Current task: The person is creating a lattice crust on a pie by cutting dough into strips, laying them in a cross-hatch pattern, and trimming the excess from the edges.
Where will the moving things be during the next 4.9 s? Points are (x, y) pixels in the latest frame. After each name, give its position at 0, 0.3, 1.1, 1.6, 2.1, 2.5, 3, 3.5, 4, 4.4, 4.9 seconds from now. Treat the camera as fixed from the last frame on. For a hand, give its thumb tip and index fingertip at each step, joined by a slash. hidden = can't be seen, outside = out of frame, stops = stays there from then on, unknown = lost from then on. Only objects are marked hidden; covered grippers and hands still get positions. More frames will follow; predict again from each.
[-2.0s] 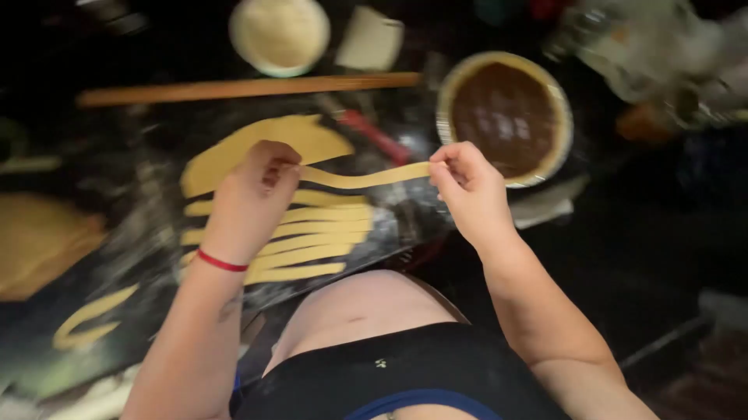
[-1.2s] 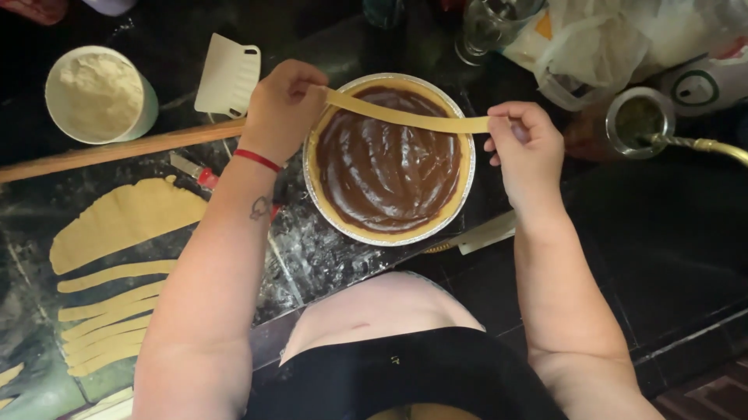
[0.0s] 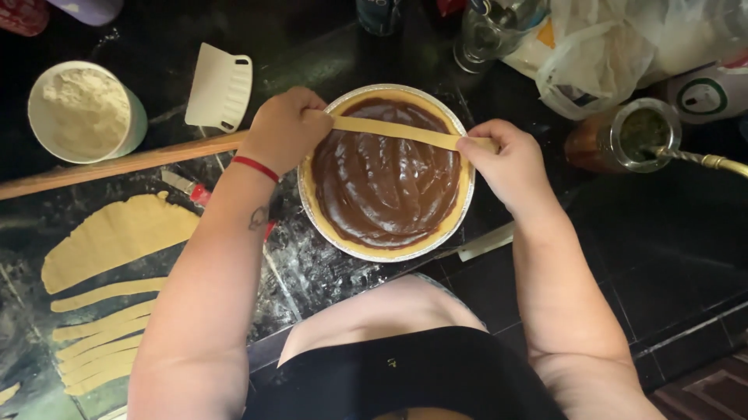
dough strip: (397, 131) (389, 141) (391, 145) (383, 145) stops
dough strip: (115, 291) (115, 291) (115, 291) (115, 291) (115, 291) (132, 287) (156, 300) (391, 187) (388, 179) stops
left hand: (320, 118)/(327, 118) (329, 141)/(321, 140) (327, 154)/(322, 149) (234, 165)/(234, 150) outside (64, 309)/(53, 308) (46, 314)/(58, 299) (286, 190)/(294, 182) (301, 185)/(299, 170) (305, 185)/(303, 177) (303, 184)/(305, 177)
right hand: (460, 141)/(466, 136) (453, 143)/(460, 140) (462, 152)/(459, 143) (457, 145)/(461, 143) (299, 248)/(296, 220) (212, 305)/(206, 294) (256, 273)/(241, 264) (503, 180)/(500, 170) (476, 165)/(480, 156) (463, 167)/(468, 170) (467, 170)/(471, 171)

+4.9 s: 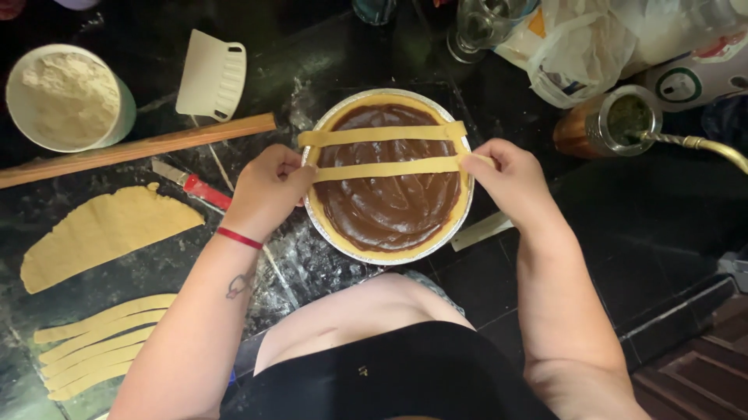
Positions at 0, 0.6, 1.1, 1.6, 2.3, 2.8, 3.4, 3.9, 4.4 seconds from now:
dough strip: (107, 316) (107, 316) (152, 300) (152, 299) (397, 205) (395, 195) (393, 191) stops
left hand: (307, 175)/(307, 169) (255, 175)/(260, 162) (57, 325)/(33, 313) (68, 332)/(65, 330) (296, 224)/(295, 213) (304, 207)/(301, 202) (318, 208)/(310, 213) (304, 194)/(305, 218) (68, 243)/(84, 247)
right hand: (467, 160)/(470, 162) (467, 147)/(473, 158) (234, 318)/(214, 313) (215, 321)/(208, 310) (492, 207)/(490, 197) (484, 190)/(483, 183) (463, 189)/(469, 191) (464, 186)/(472, 199) (440, 194)/(437, 197)

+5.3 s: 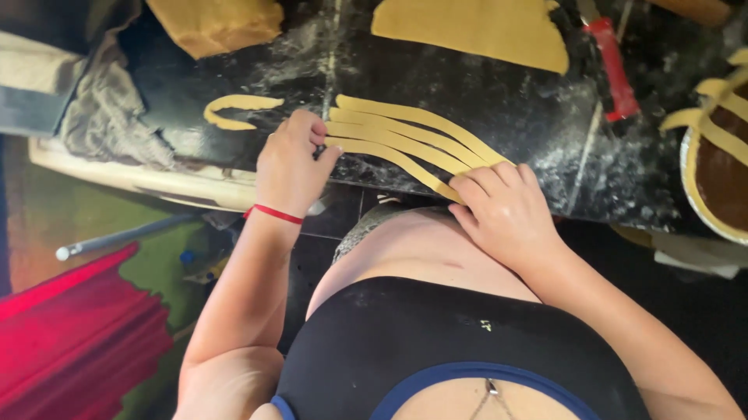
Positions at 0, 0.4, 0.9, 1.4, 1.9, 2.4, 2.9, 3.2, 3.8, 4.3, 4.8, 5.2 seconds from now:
chocolate pie in foil tin: (722, 163) (722, 163) (722, 163) (722, 163) (722, 163) (722, 163) outside outside outside stops
dough strip: (395, 157) (456, 183) outside (742, 197) (742, 199) (731, 200) (723, 200) (747, 206) (747, 196) stops
dough strip: (423, 118) (423, 118) (423, 118) (423, 118) (423, 118) (423, 118) (423, 118) (423, 118) (423, 118) (431, 125) (584, 135) outside
left hand: (336, 153)/(320, 138) (384, 158)/(383, 136) (720, 165)/(729, 150) (701, 159)/(711, 145) (735, 167)/(726, 160) (740, 164)/(726, 156) (732, 176)/(715, 167) outside/(723, 217) (528, 93)/(527, 90) (361, 114)/(353, 100) (514, 82)/(501, 75) outside
right hand: (452, 205)/(459, 192) (521, 205)/(521, 193) outside outside outside outside outside outside outside (508, 187)/(514, 168) (686, 188)/(681, 176) outside

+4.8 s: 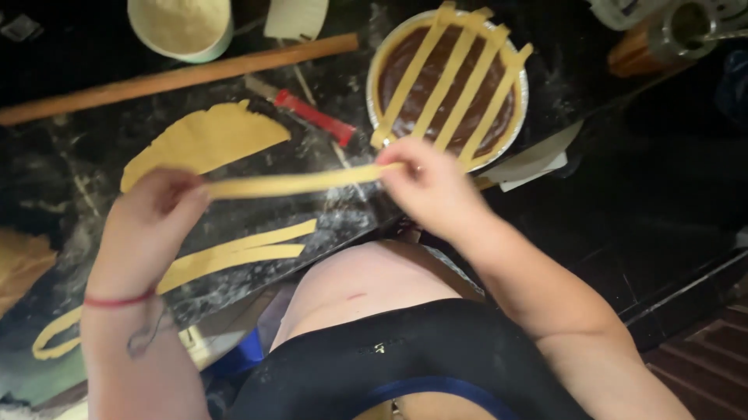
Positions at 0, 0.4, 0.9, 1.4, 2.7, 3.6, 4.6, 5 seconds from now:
dough strip: (298, 183) (472, 65) (468, 62) (460, 61) (450, 64) stops
dough strip: (240, 245) (240, 245) (240, 245) (240, 245) (240, 245) (328, 174) (439, 111) (441, 108)
left hand: (204, 192)/(207, 186) (392, 26)/(395, 33) (401, 21)/(399, 25) (389, 33)/(389, 32) (162, 201)/(158, 191) (244, 198)/(249, 196) (386, 101)/(370, 106) (384, 101)/(374, 103)
right hand: (388, 171)/(381, 165) (549, 91)/(552, 86) (533, 87)/(535, 84) (518, 82)/(524, 88) (383, 153)/(382, 157) (407, 145)/(401, 143) (523, 86)/(526, 91) (522, 84)/(526, 85)

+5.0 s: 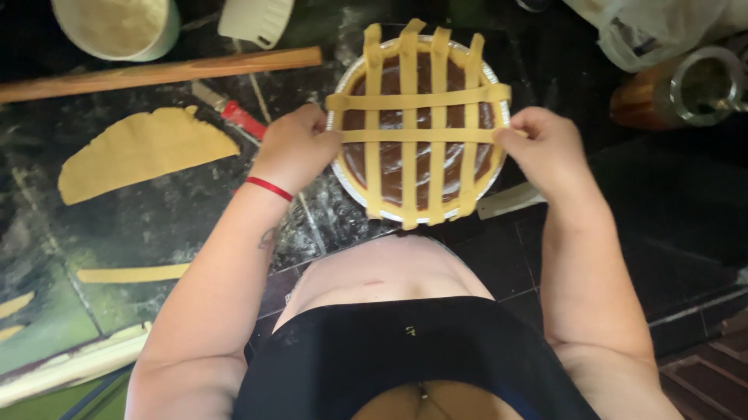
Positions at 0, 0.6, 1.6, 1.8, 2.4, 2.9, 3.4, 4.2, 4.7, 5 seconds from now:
dough strip: (417, 135) (431, 132) (438, 124) stops
dough strip: (138, 274) (138, 274) (173, 280) (270, 249) (457, 169) (451, 170) (448, 171) (454, 168) (465, 158) (462, 148)
left hand: (335, 140)/(330, 136) (328, 164)/(328, 169) (122, 292)/(125, 272) (204, 274)/(207, 248) (388, 188)/(385, 180) (379, 202)/(380, 187) (362, 185)/(379, 189) (386, 210)/(392, 194) (418, 235)/(410, 218) (340, 260)/(330, 267)
right hand: (499, 132)/(504, 131) (512, 87)/(526, 74) (246, 266)/(241, 269) (339, 233)/(333, 227) (535, 141)/(534, 133) (519, 138)/(524, 144) (515, 140)/(532, 153) (517, 131)/(520, 140) (514, 90)/(521, 78) (493, 87)/(491, 81)

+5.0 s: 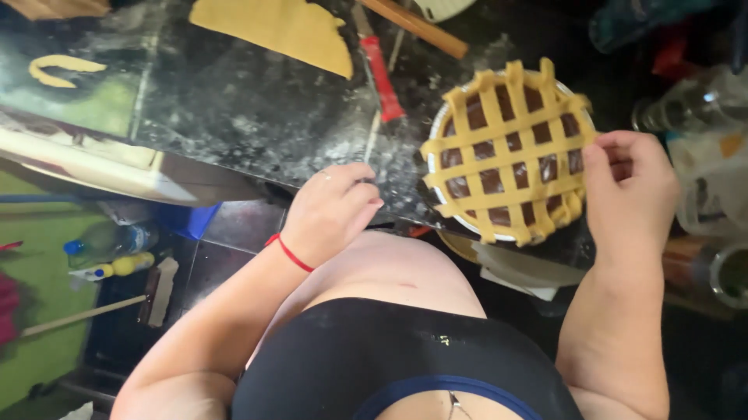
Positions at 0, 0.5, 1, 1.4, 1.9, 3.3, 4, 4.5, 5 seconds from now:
red utility knife: (378, 68) (378, 68) (401, 122) (456, 145) (450, 140) (458, 132) (493, 142) (490, 121) (503, 143)
left hand: (381, 201)/(369, 201) (259, 155)/(253, 157) (303, 96)/(303, 86) (444, 80)/(454, 65) (453, 80)/(458, 71) (485, 60)/(483, 73) (511, 34)/(512, 47) (514, 55)/(516, 65) (521, 35)/(511, 49)
right hand: (593, 148)/(593, 144) (369, 103)/(380, 82) (379, 127)/(420, 71) (446, 145)/(472, 111) (446, 140)/(465, 109) (455, 120)/(479, 93) (492, 124)/(524, 101) (490, 105)/(521, 83) (498, 132)/(530, 106)

